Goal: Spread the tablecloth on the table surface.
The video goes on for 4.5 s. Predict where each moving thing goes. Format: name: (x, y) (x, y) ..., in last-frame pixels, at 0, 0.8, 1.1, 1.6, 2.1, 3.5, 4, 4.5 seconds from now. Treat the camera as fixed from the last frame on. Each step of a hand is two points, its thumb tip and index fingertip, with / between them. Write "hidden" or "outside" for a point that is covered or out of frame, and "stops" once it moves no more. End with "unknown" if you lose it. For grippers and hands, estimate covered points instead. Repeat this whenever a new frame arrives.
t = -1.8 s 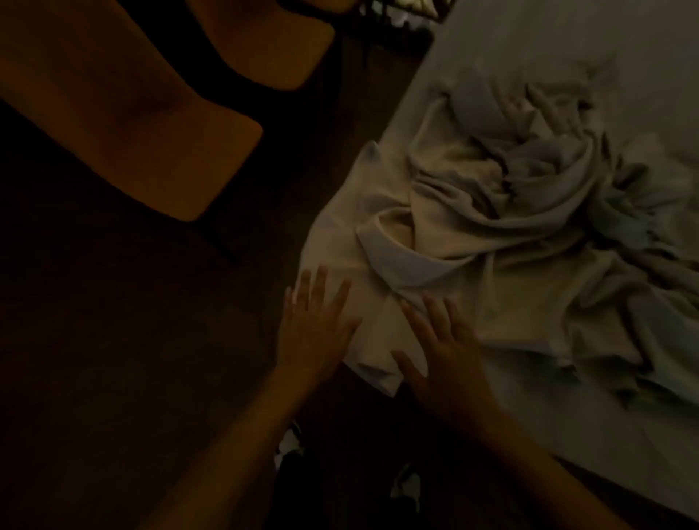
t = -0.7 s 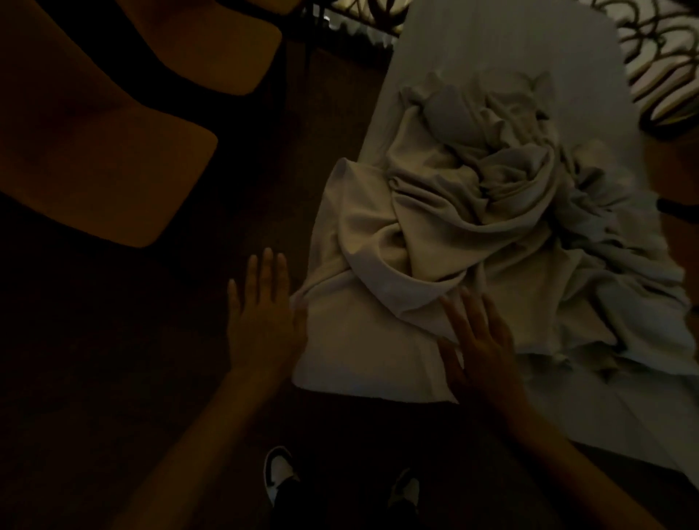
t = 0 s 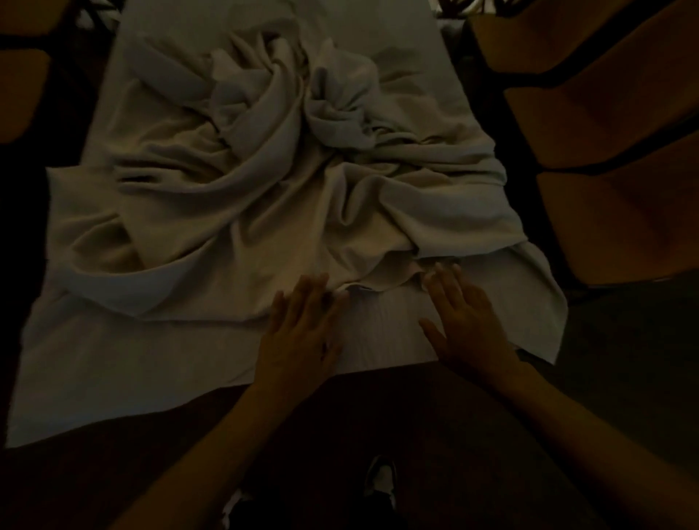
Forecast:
beige tablecloth: (284, 213) (307, 207) (310, 211) (313, 210) (318, 209) (326, 257) (326, 262) (324, 270)
left hand: (337, 342)/(339, 292) (315, 327)/(320, 318) (292, 362)/(287, 332) (288, 368)/(281, 334) (285, 362)/(283, 326) outside/(268, 520) outside outside
right hand: (421, 320)/(430, 280) (533, 356)/(538, 345) (556, 371)/(556, 337) (393, 368)/(388, 339) (369, 355)/(360, 337) (381, 528)/(376, 510) unknown

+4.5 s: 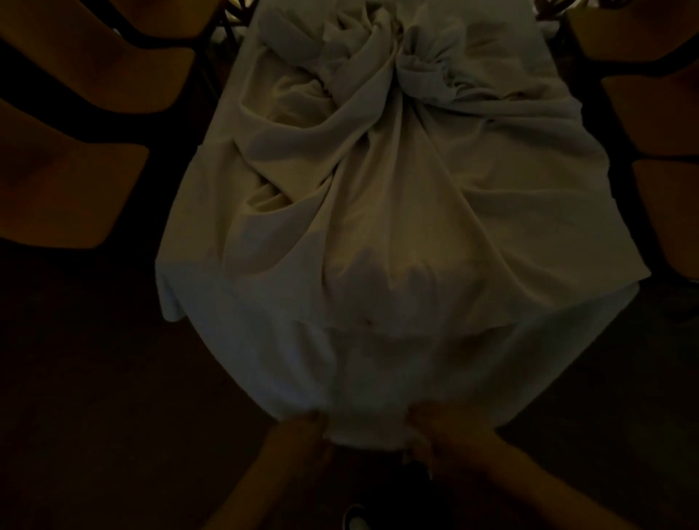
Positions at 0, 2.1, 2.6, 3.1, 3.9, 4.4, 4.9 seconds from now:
beige tablecloth: (393, 213) hidden (403, 187) stops

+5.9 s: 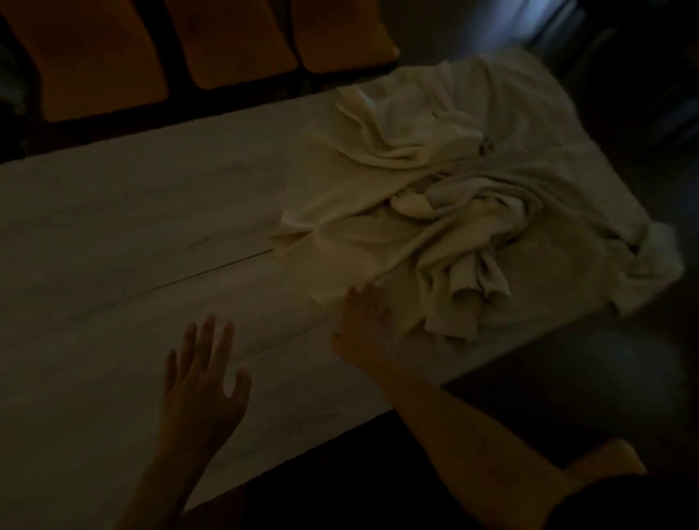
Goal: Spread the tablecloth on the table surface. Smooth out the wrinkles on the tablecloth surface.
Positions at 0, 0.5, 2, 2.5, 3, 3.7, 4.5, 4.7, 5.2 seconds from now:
beige tablecloth: (470, 197) (460, 209) (440, 226) (433, 237) (423, 250) (465, 261) (465, 261) (457, 260) (447, 256)
left hand: (243, 368)/(227, 322) (225, 414)/(232, 369) (328, 434)/(336, 379) unknown
right hand: (335, 336)/(354, 296) (323, 375)/(337, 358) (403, 426)/(427, 407) unknown

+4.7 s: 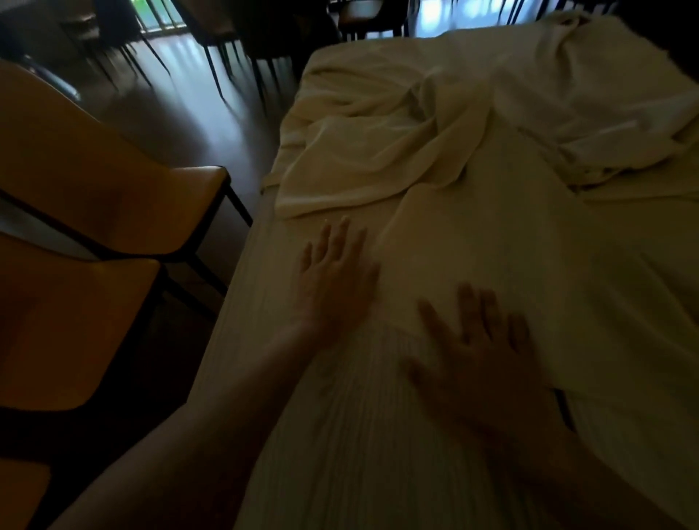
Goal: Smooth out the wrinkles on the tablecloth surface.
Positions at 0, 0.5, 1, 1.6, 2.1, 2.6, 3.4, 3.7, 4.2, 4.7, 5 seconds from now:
beige tablecloth: (502, 186) (489, 196) (470, 237) (458, 250) (433, 259) (484, 290) (549, 360) outside outside outside hidden
left hand: (377, 263)/(363, 224) (350, 290)/(324, 244) outside/(196, 474) (200, 350)/(180, 343) outside/(96, 526) outside/(321, 451) outside unknown
right hand: (406, 355)/(422, 297) (391, 316)/(413, 271) outside/(363, 478) (457, 434)/(477, 344) (442, 517)/(467, 430) outside/(601, 431) outside unknown

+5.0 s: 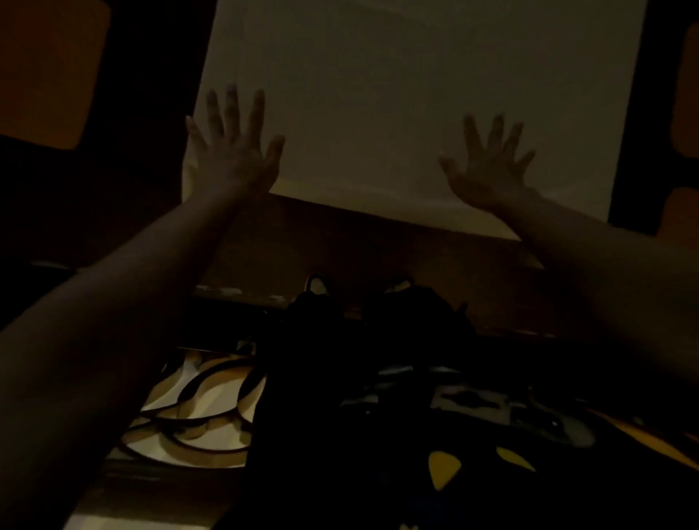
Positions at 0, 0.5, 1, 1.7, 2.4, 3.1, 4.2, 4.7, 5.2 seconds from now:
beige tablecloth: (410, 87) (470, 90) (562, 132) (583, 34) outside outside outside outside outside
left hand: (282, 137)/(255, 91) (409, 150)/(410, 86) (513, 243)/(542, 194) (463, 245)/(479, 215) (355, 92)/(338, 49) (287, 98)/(254, 62) (245, 121)/(211, 86) (216, 101)/(218, 94) (223, 106)/(206, 80)
right hand: (441, 158)/(470, 120) (542, 165)/(578, 121) (606, 295)/(643, 271) (575, 261)/(598, 238) (458, 134)/(484, 110) (523, 160)/(558, 136) (403, 143)/(426, 116) (218, 54)/(231, 19) (248, 59)/(260, 24)

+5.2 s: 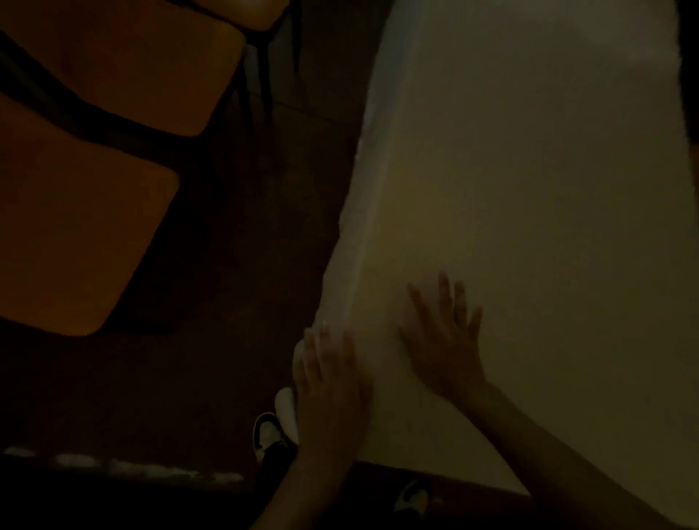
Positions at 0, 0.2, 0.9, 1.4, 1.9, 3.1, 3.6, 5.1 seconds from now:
beige tablecloth: (519, 213) (563, 245) outside outside outside (458, 192) stops
left hand: (365, 377)/(339, 335) (463, 383)/(442, 330) outside outside outside/(680, 427) outside (547, 374)/(511, 334) (525, 376)/(492, 333)
right hand: (402, 328)/(412, 287) (544, 361)/(560, 325) outside/(697, 499) outside outside (586, 508)/(572, 458) (627, 371)/(636, 344) (625, 406)/(629, 372)

